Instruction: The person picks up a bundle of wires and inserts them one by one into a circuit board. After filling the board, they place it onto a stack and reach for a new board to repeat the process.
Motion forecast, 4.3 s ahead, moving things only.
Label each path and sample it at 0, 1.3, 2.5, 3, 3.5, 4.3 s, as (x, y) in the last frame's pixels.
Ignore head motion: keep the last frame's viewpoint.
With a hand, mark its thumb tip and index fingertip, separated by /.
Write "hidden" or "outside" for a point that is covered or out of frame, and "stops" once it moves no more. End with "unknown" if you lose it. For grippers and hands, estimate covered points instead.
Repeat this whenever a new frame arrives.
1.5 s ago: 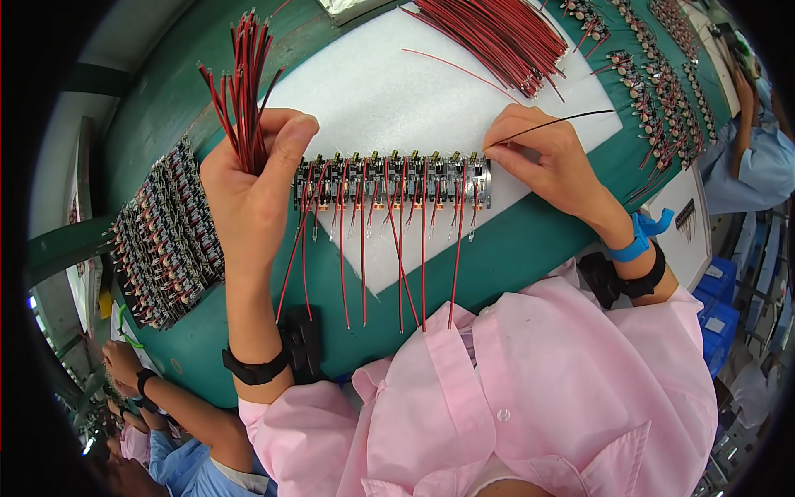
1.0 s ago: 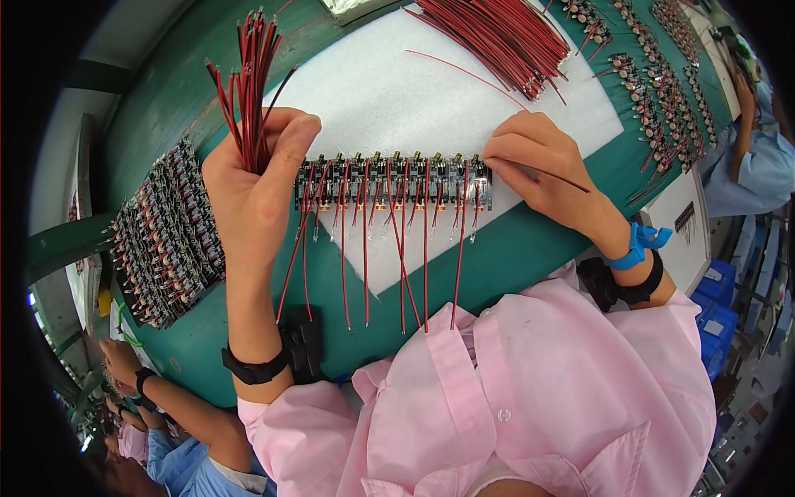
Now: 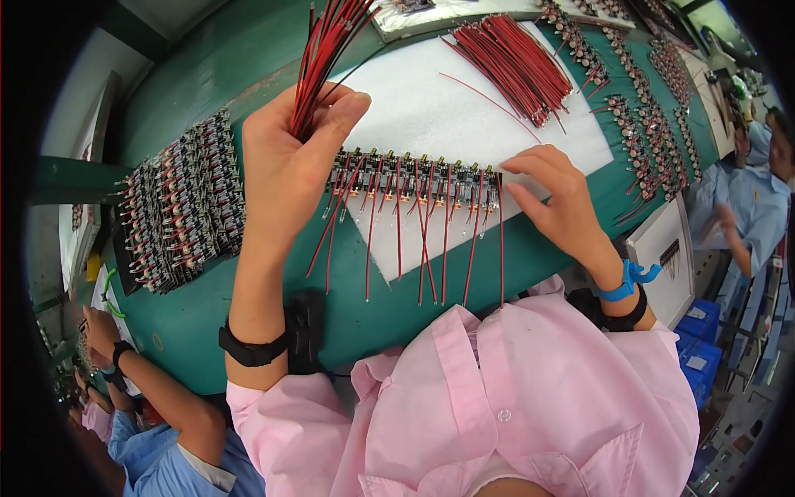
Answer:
bundle of red and black wires: (316, 75) outside hidden hidden hidden (270, 478)
long black circuit board strip: (414, 179) (405, 182) (407, 167) (407, 168) (407, 164) (407, 157)
single red and black wire: (502, 239) (501, 238) (463, 225) (472, 224) (472, 222) (477, 208)
left hand: (359, 99)/(357, 105) outside unknown
right hand: (520, 186)/(515, 172) (518, 201)/(502, 199) (502, 189)/(488, 190) (501, 186)/(493, 187) (496, 178)/(490, 183) (491, 166)/(488, 171)

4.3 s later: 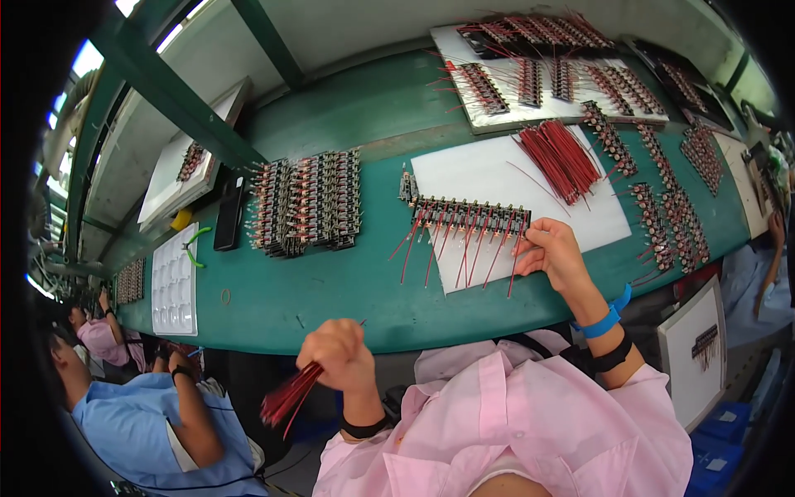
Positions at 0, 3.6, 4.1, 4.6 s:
long black circuit board strip: (472, 216) (490, 138) (477, 144) hidden
single red and black wire: (515, 258) (481, 173) (479, 175) hidden
right hand: (529, 230)/(528, 233) (519, 171)/(510, 172) (513, 174)/(509, 174) unknown

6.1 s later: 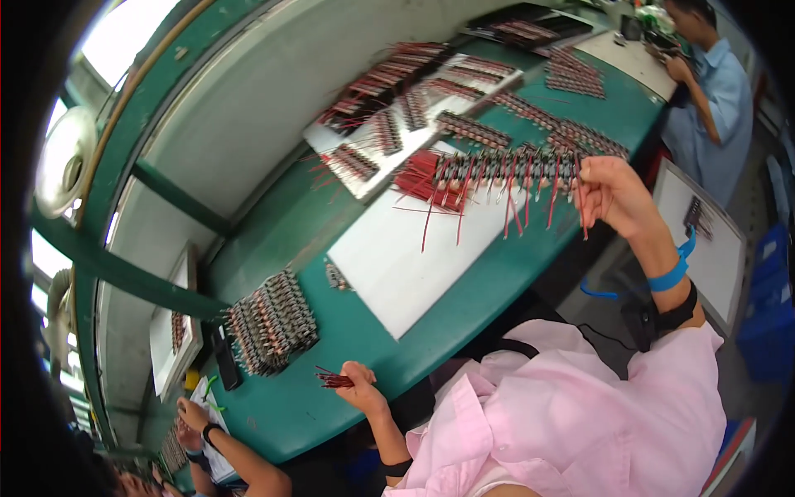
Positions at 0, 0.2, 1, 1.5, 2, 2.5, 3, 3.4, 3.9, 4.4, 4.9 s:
bundle of red and black wires: (338, 380) (350, 371) (353, 361) (352, 359) (302, 369) (260, 286) (265, 298) (249, 283) (382, 255) (357, 259) (358, 277)
long black circuit board strip: (509, 168) (584, 148) (619, 122) stops
long black circuit board strip: hidden hidden hidden hidden hidden hidden hidden (265, 314) (398, 273) (411, 271) (404, 278)
single red and black wire: (583, 205) (636, 177) hidden hidden hidden hidden hidden hidden hidden hidden hidden
left hand: (346, 360)/(361, 379) (357, 351)/(369, 373) (356, 343)/(369, 365) (356, 343)/(368, 365) (309, 355)/(320, 371) (261, 301)/(255, 302) (268, 317)/(257, 320) (255, 300)/(248, 308) (380, 274)/(369, 278) (364, 273)/(359, 273) (353, 284)/(351, 284)
right hand: (590, 171)/(588, 185) (652, 162)/(648, 173) (652, 141)/(653, 147) (656, 149)/(656, 154) (510, 255)/(521, 263) (419, 338)/(430, 345) (453, 332)/(464, 338) (453, 326)/(464, 333) (470, 301)/(478, 308) (475, 279)/(468, 249) (467, 292)/(450, 256)

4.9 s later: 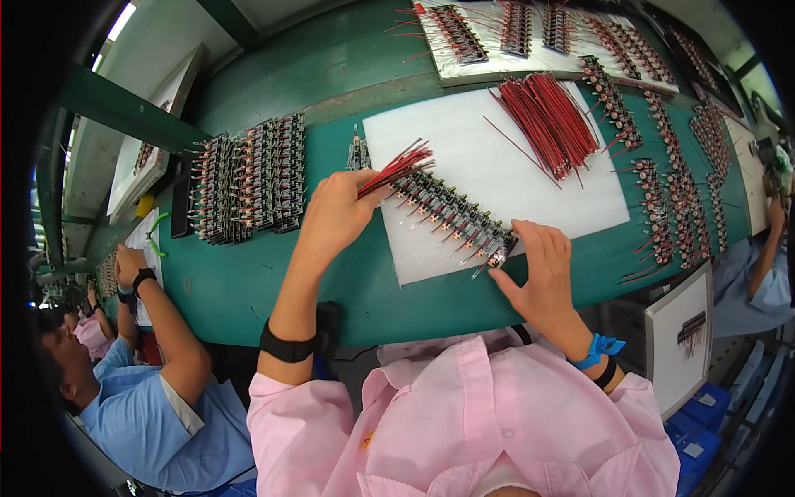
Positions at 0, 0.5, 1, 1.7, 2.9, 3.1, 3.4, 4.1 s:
bundle of red and black wires: (388, 174) (416, 222) (427, 228) (474, 252) (396, 333) (454, 346) (502, 342) (503, 312)
single red and black wire: hidden hidden (545, 173) (542, 184) (580, 189) (575, 198) (575, 196) (576, 203)
left hand: (379, 181)/(374, 177) (440, 214)/(487, 216) (450, 246)/(468, 250) (476, 272)/(482, 261) (451, 298)/(433, 311) (473, 318)/(438, 323) (503, 296)/(465, 306) (489, 278)/(466, 287)
right hand: (509, 270)/(523, 225) (467, 265)/(468, 259) (509, 227)/(506, 233) (498, 265)/(493, 260) (534, 232)/(537, 230) stops

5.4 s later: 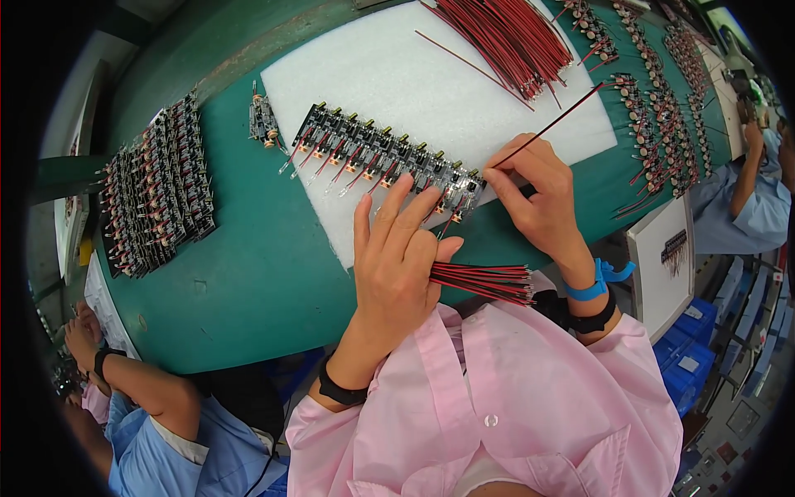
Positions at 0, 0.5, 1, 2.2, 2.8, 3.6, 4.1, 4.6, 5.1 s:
bundle of red and black wires: hidden hidden (474, 279) (474, 279) (485, 282) (487, 279) (436, 284) (376, 288) (312, 292)
single red and black wire: (547, 127) (556, 129) hidden (533, 185) (560, 149) (560, 135) (561, 129) (557, 159) (497, 243)

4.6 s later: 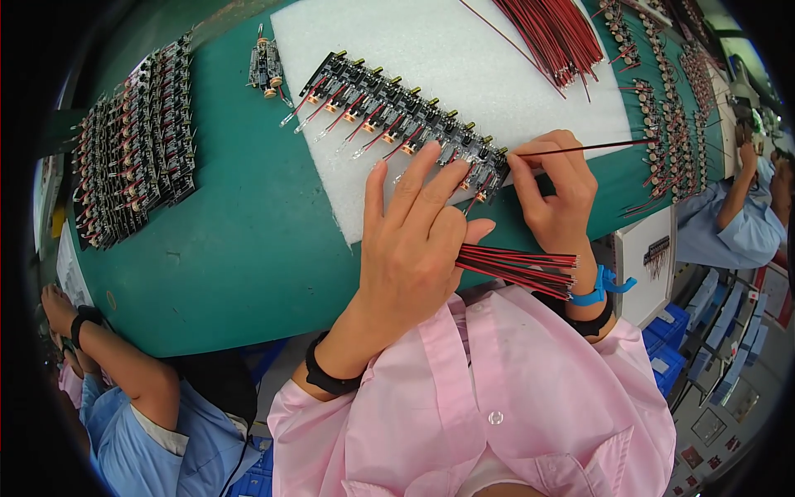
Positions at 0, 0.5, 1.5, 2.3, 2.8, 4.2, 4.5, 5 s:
bundle of red and black wires: (393, 267) (316, 269) (358, 113) (348, 127) (329, 132) (394, 150) (405, 158) (304, 256)
single red and black wire: (584, 148) (513, 225) (493, 250) stops
single red and black wire: hidden hidden hidden hidden (514, 36) (522, 74) (552, 82) (558, 77)
right hand: (520, 155)/(525, 152) (526, 170)/(525, 159) (436, 163)/(426, 153) (444, 163)/(454, 173) (487, 145)/(489, 155) (468, 175)/(477, 181) (484, 171)/(486, 172) (504, 135)/(512, 138)

